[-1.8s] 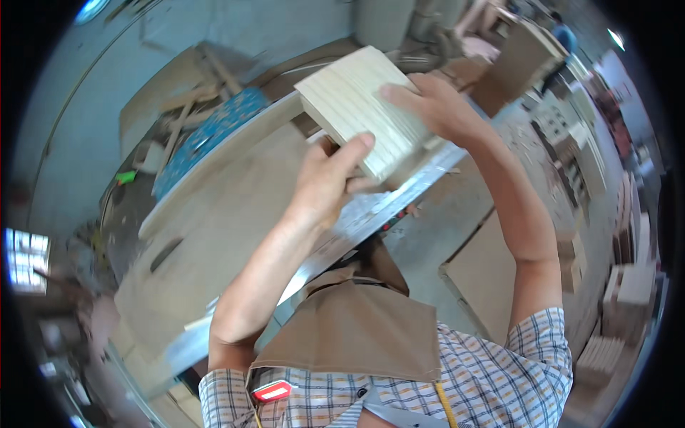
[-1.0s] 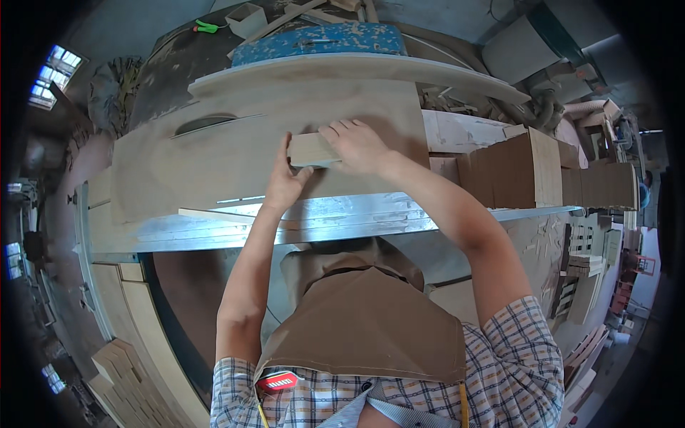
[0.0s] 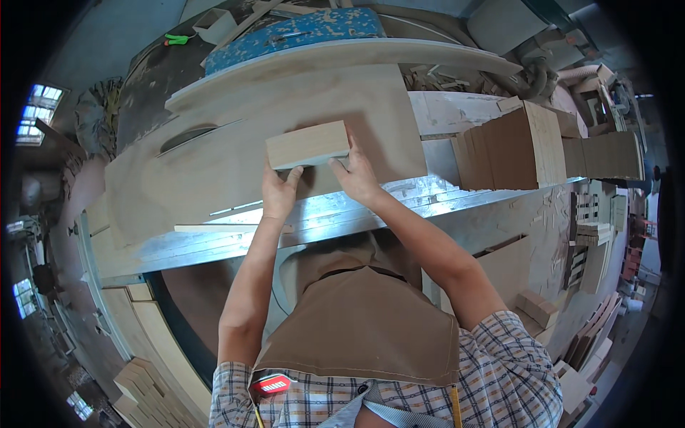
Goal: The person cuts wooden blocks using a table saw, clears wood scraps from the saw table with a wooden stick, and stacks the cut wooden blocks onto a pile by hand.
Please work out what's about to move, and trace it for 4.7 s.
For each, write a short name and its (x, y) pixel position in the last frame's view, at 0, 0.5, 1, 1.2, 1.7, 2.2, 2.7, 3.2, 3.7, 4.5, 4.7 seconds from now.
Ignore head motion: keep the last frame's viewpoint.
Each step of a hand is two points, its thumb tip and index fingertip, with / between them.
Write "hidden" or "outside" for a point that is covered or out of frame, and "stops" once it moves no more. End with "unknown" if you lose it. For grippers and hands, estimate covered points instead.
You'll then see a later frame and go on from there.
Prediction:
bundle of thin wooden boards: (308, 146) (309, 143) (298, 163) (287, 132) (282, 116) (266, 97) (267, 95) (257, 99) (249, 104) (216, 118) (207, 123)
left hand: (301, 167)/(281, 146) (300, 167)/(277, 147) (273, 155)/(275, 156) (255, 155)/(256, 163) (273, 129)/(288, 143) (260, 109)/(278, 113) (267, 104)/(276, 118) (270, 104)/(272, 116) (263, 115)/(263, 127) (227, 129)/(230, 135) (218, 133)/(222, 137)
right hand: (333, 160)/(345, 125) (338, 153)/(347, 120) (313, 159)/(320, 156) (296, 129)/(302, 134) (290, 119)/(308, 123) (273, 93)/(289, 101) (275, 94)/(296, 99) (294, 91)/(293, 75) (269, 83)/(248, 88) (234, 96)/(214, 101) (225, 100)/(205, 106)

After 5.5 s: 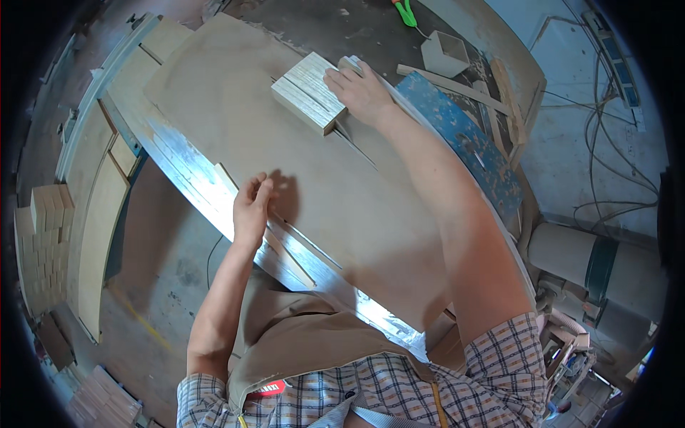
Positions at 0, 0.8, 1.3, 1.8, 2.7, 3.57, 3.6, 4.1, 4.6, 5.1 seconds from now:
bundle of thin wooden boards: (318, 86) (226, 50) (211, 125) (211, 123) (167, 229) (48, 172) (47, 174) (48, 189) stops
long thin wooden stick: (268, 236) (268, 236) (268, 236) (268, 236) (268, 236) hidden hidden hidden (243, 226) (242, 192)
left hand: (269, 180)/(266, 175) (209, 190)/(209, 181) (181, 142)/(192, 148) (181, 138)/(193, 144) (138, 277)/(148, 269) (191, 321)/(195, 321) (191, 320)/(195, 320) (184, 317)/(189, 318) (169, 294)/(171, 293) (178, 283)/(180, 282)
right hand: (346, 92)/(327, 75) (243, 51)/(225, 44) (198, 126)/(201, 110) (178, 127)/(200, 119) (141, 246)/(150, 246) (29, 187)/(37, 188) (28, 189)/(37, 190) (50, 195)/(56, 200) (260, 241)/(264, 227) (256, 210)/(262, 207)

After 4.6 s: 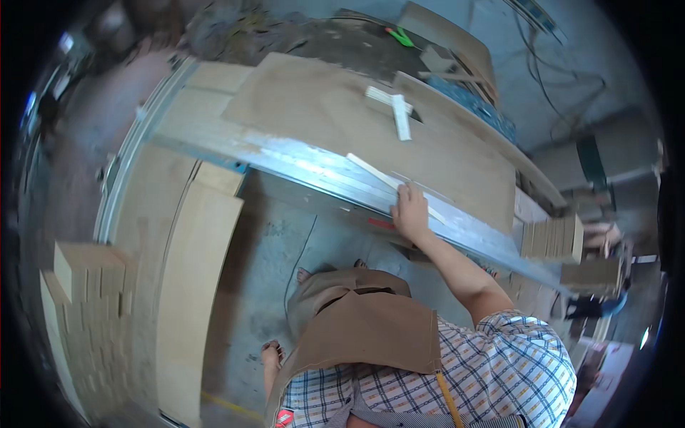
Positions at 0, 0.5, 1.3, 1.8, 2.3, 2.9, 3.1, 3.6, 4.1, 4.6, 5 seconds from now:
bundle of thin wooden boards: hidden hidden hidden (573, 236) (573, 236) (561, 229) (564, 231) (563, 231) (558, 221) (496, 197) (477, 182)
long thin wooden stick: (393, 185) (373, 165) (477, 190) (447, 193) (423, 198) (426, 211) stops
bunch of narrow wood offcuts: (391, 104) (391, 104) (505, 164) hidden hidden hidden hidden hidden hidden hidden hidden
left hand: (274, 339)/(273, 339) (291, 314)/(290, 314) (276, 277)/(276, 276) (281, 253)/(278, 251) (377, 230)/(378, 224) (544, 219)/(530, 218) (564, 225)/(550, 228) (562, 235)/(553, 238) (561, 218)/(550, 219) (479, 206)/(464, 192) (468, 189)/(460, 160)
right hand: (394, 205)/(397, 189) (379, 185)/(379, 185) (466, 203)/(461, 207) (445, 224)/(447, 221) (438, 221)/(439, 210) (571, 234)/(568, 242) (570, 233)/(563, 243) (570, 235)/(563, 244) (569, 229)/(558, 235) (508, 199)/(505, 191) (484, 193)/(485, 170)

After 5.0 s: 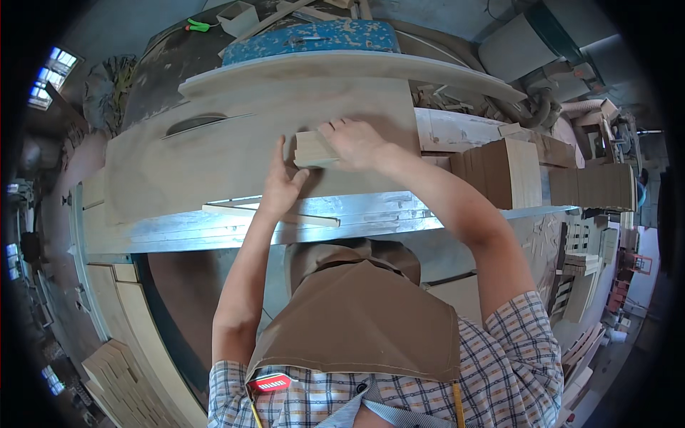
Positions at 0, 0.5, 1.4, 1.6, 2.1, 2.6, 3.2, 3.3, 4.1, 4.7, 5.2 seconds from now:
bundle of thin wooden boards: (322, 149) (333, 144) (328, 148) (335, 147) (308, 139) (285, 103) (280, 98) (279, 97) (290, 93) (276, 99) (244, 105)
left hand: (306, 169)/(280, 138) (314, 165)/(297, 137) (315, 168)/(298, 143) (320, 167)/(302, 143) (274, 135)/(276, 142) (275, 113)/(286, 129) (271, 102)/(286, 112) (272, 103)/(287, 114) (292, 103)/(296, 111) (280, 108)/(278, 121) (260, 117)/(254, 125)
right hand: (336, 160)/(325, 127) (360, 164)/(376, 126) (352, 164)/(368, 131) (358, 160)/(368, 130) (322, 139)/(321, 142) (292, 101)/(306, 110) (292, 94)/(309, 104) (294, 96)/(312, 106) (306, 92)/(314, 101) (295, 83)/(275, 82) (265, 89)/(244, 89)

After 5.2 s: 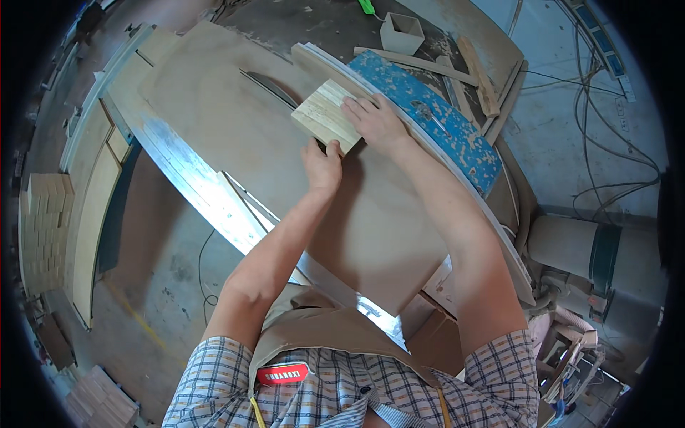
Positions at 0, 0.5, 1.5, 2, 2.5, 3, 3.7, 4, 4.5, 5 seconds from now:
bundle of thin wooden boards: (332, 117) (311, 104) (273, 60) (227, 42) (182, 111) (203, 122) (180, 227) (131, 195) (41, 160) (39, 173)
left hand: (334, 141)/(323, 140) (313, 124)/(301, 124) (201, 165)/(201, 163) (177, 185)/(176, 178) (157, 129)/(164, 134) (174, 132)/(181, 142) (144, 252)/(156, 246) (136, 260)/(141, 260) (159, 297)/(165, 299) (170, 299)/(175, 301)
right hand: (361, 122)/(345, 104) (341, 105)/(323, 88) (290, 67)/(269, 49) (233, 43)/(220, 36) (176, 110)/(173, 102) (181, 122)/(197, 122) (154, 231)/(160, 236) (101, 201)/(111, 206) (25, 170)/(32, 171) (25, 182)/(33, 181)

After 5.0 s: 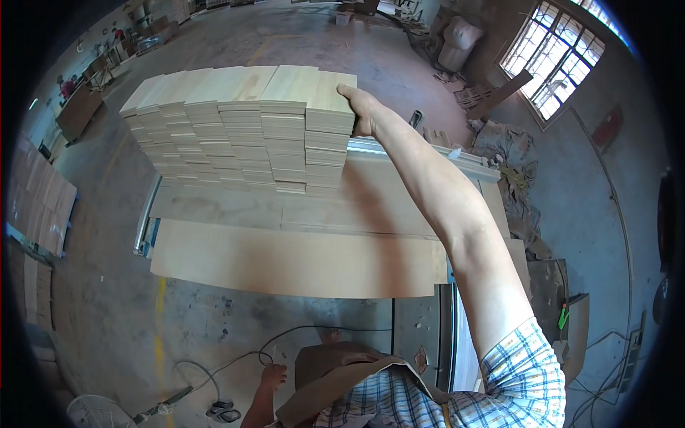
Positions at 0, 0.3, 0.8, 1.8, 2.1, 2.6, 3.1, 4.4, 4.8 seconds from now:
bundle of thin wooden boards: (332, 101) (330, 117) (330, 117) (330, 117) (330, 117) hidden hidden hidden hidden
long thin wooden stick: hidden hidden (470, 411) (487, 358) (483, 377) (476, 424) (469, 405) hidden hidden
bunch of narrow wood offcuts: (520, 347) (520, 347) (520, 347) (519, 349) (517, 367) outside outside stops
left hand: (285, 366)/(285, 370) (282, 363)/(281, 365) (286, 353)/(285, 354) (339, 355)/(335, 349) (354, 348)/(350, 343) (375, 341)/(370, 337) (396, 361)/(393, 357) outside outside
right hand: (341, 85)/(333, 100) (367, 115)/(360, 129) (459, 384)/(471, 379) (474, 366)/(467, 368) (471, 389)/(464, 389) outside (457, 405)/(460, 403) outside outside

